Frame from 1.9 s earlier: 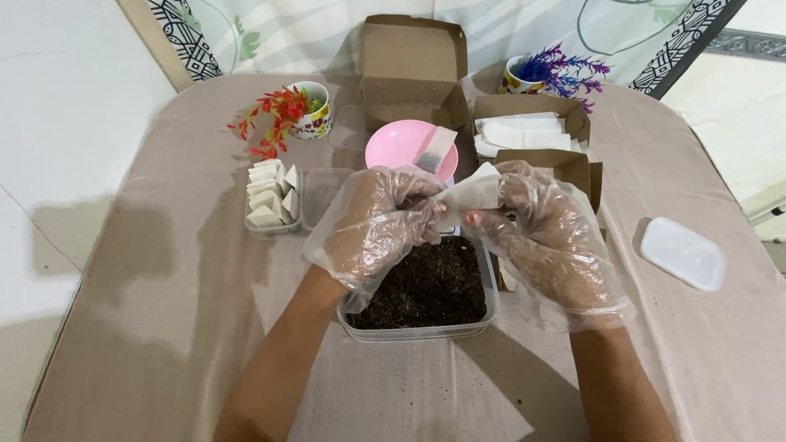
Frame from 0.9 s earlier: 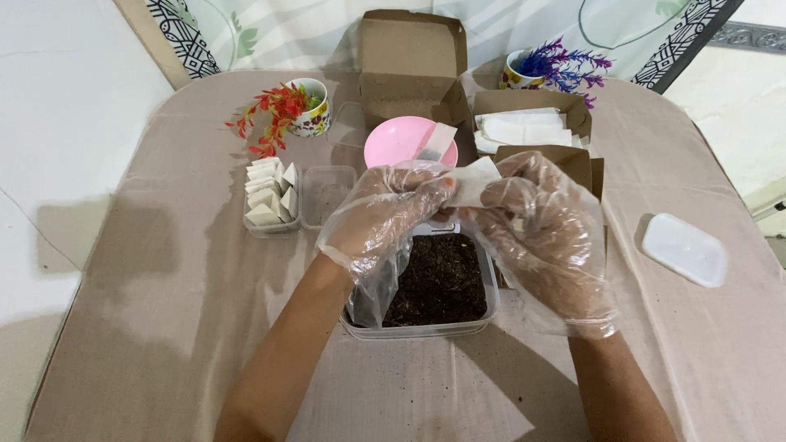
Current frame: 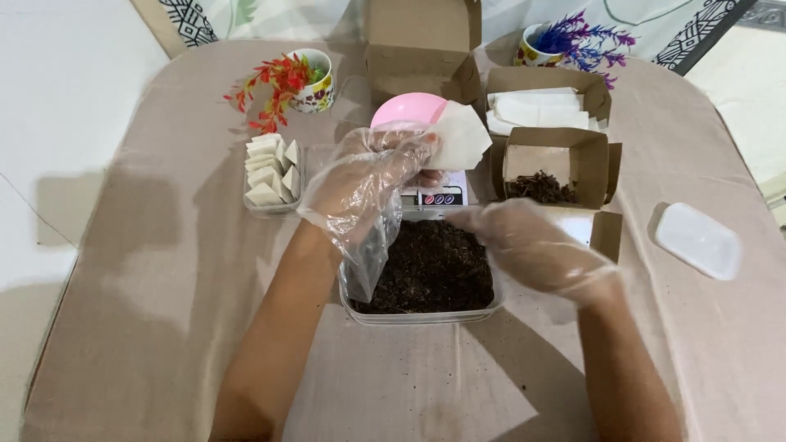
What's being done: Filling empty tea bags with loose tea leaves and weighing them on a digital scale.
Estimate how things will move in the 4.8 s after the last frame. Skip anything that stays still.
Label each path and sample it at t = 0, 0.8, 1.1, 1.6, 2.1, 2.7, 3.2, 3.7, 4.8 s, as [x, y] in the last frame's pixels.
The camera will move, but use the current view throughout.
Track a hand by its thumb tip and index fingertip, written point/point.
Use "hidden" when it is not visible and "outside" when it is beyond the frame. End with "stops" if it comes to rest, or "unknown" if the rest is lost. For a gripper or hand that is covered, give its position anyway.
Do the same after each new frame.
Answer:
white paper tea bag: [457, 138] [463, 140] [462, 142] [464, 143] [463, 141] [461, 141] [454, 137] [430, 154] [438, 219]
left hand: [414, 174]/[431, 145] [418, 141]/[441, 144] [432, 145]/[447, 143] [436, 146]/[441, 141] [432, 151]/[442, 140] [425, 152]/[439, 145] [408, 146]/[433, 140] [398, 149]/[410, 149] [438, 209]/[430, 220]
right hand: [473, 225]/[441, 229] [452, 235]/[450, 243] [441, 239]/[438, 242] [425, 260]/[420, 238] [429, 253]/[426, 246] [425, 252]/[429, 247] [433, 229]/[432, 238] [445, 237]/[427, 228] [468, 212]/[451, 205]

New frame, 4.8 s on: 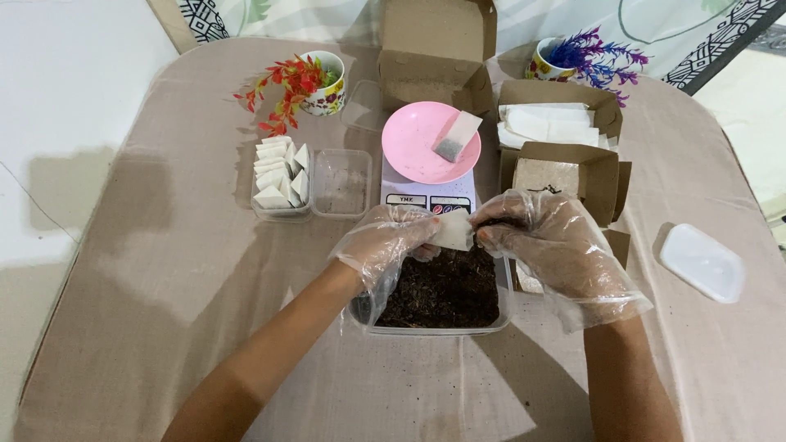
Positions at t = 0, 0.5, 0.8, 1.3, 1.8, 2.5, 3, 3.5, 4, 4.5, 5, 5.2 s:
white paper tea bag: [452, 231] [454, 232] [455, 233] [456, 236] [458, 236] [443, 217] [441, 214] [439, 214] [450, 230] [452, 233] stops
left hand: [454, 222]/[443, 232] [457, 224]/[443, 243] [454, 222]/[438, 240] [450, 228]/[444, 239] [452, 230]/[446, 241] [430, 211]/[436, 216] [427, 207]/[431, 215] [425, 206]/[429, 214] [435, 217]/[438, 233] [438, 221]/[438, 242] [447, 229]/[447, 243] [446, 230]/[450, 241]
right hand: [486, 227]/[468, 220] [495, 227]/[477, 224] [497, 239]/[470, 232] [493, 239]/[472, 229] [486, 236]/[472, 227] [467, 248]/[463, 253] [430, 289]/[448, 265] [443, 270]/[446, 264] [482, 234]/[472, 229] [497, 237]/[472, 232] [488, 241]/[471, 231] [486, 243]/[471, 234]

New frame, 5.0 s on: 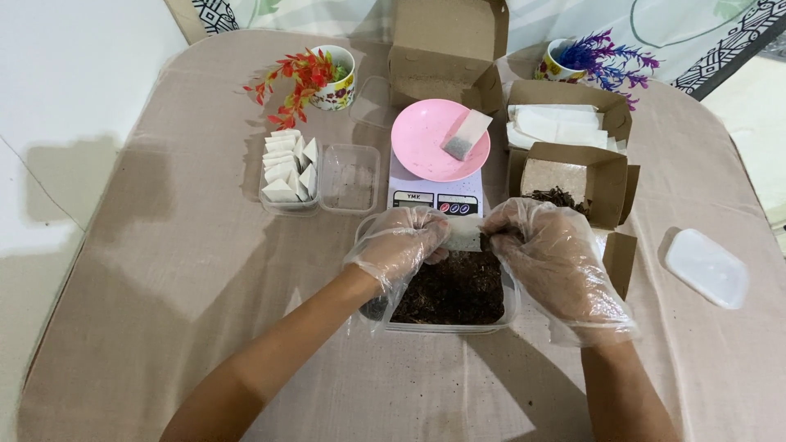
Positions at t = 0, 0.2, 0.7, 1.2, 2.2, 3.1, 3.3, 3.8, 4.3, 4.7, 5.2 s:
white paper tea bag: [463, 233] [464, 233] [457, 220] [454, 214] [459, 226] [464, 232] [465, 234] [460, 222] [465, 224] [474, 230] [474, 212]
left hand: [454, 226]/[454, 240] [454, 227]/[456, 238] [439, 211]/[449, 220] [432, 208]/[436, 213] [442, 214]/[449, 228] [453, 225]/[456, 231] [463, 213]/[456, 236] [438, 215]/[444, 218] [459, 216]/[467, 218] [446, 242]/[457, 236] [450, 238]/[458, 227]
right hand: [496, 238]/[479, 228] [495, 240]/[479, 231] [480, 245]/[479, 245] [441, 280]/[454, 272] [497, 228]/[486, 224] [497, 230]/[483, 221] [489, 227]/[485, 224] [505, 227]/[496, 221] [488, 234]/[489, 225] [490, 221]/[492, 226] [463, 224]/[474, 234]

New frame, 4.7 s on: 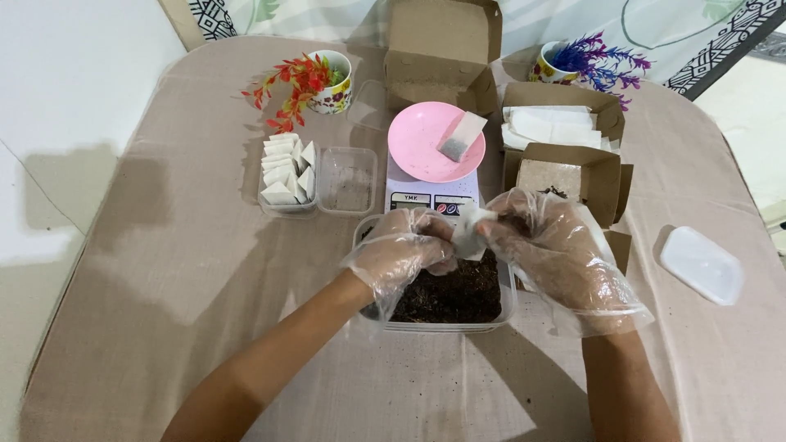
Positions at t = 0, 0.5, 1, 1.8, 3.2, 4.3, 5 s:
white paper tea bag: [470, 231] [470, 213] [464, 218] [457, 231] [441, 235] [495, 221] [493, 227]
left hand: [443, 243]/[454, 238] [447, 239]/[455, 228] [460, 219]/[451, 200] [440, 212]/[444, 210] [439, 219]/[441, 223] [435, 192]/[433, 196] [448, 201]/[446, 200]
right hand: [486, 222]/[488, 227] [459, 225]/[470, 235] [462, 236]/[456, 229] [462, 239]/[445, 228] [456, 256]/[448, 251] [501, 208]/[493, 204] [487, 220]/[486, 214]

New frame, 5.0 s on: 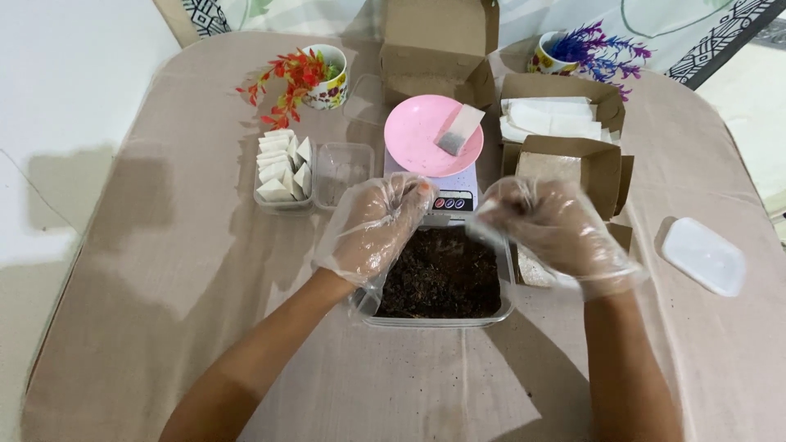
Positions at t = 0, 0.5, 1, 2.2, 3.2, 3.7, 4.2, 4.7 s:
white paper tea bag: [489, 221] [467, 236] [461, 224] [477, 223] [456, 201] [453, 202] [460, 186] [460, 195]
left hand: [442, 195]/[440, 194] [465, 234]/[467, 196] [456, 237]/[459, 221] [461, 235]/[460, 194] [441, 201]/[433, 198] [466, 218]/[443, 194] [448, 212]/[431, 200] [448, 219]/[428, 211]
right hand: [482, 214]/[481, 208] [472, 221]/[467, 222] [470, 209]/[470, 207] [467, 224]/[470, 211] [440, 215]/[434, 205] [456, 209]/[463, 197] [463, 202]/[479, 184] [453, 204]/[465, 178]

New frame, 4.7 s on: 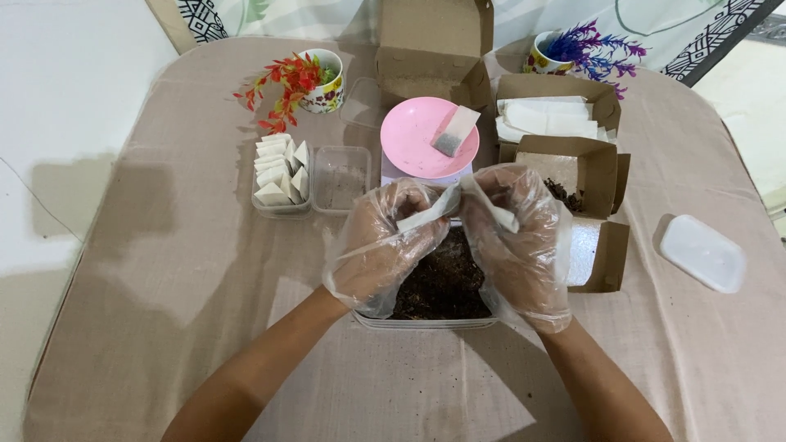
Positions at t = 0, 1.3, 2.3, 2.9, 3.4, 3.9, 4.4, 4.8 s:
white paper tea bag: [457, 196] [453, 184] [445, 203] [445, 217] [457, 185] [407, 123] stops
left hand: [445, 220]/[425, 212] [445, 218]/[433, 179] [437, 212]/[440, 215] [444, 213]/[428, 218] [450, 237]/[437, 243] [439, 238]/[430, 245] stops
right hand: [450, 205]/[462, 179] [445, 203]/[449, 177] [430, 221]/[435, 213] [457, 214]/[451, 206] [478, 154]/[470, 155] [412, 102]/[411, 100] [466, 110]/[468, 99] [467, 99]/[467, 100]

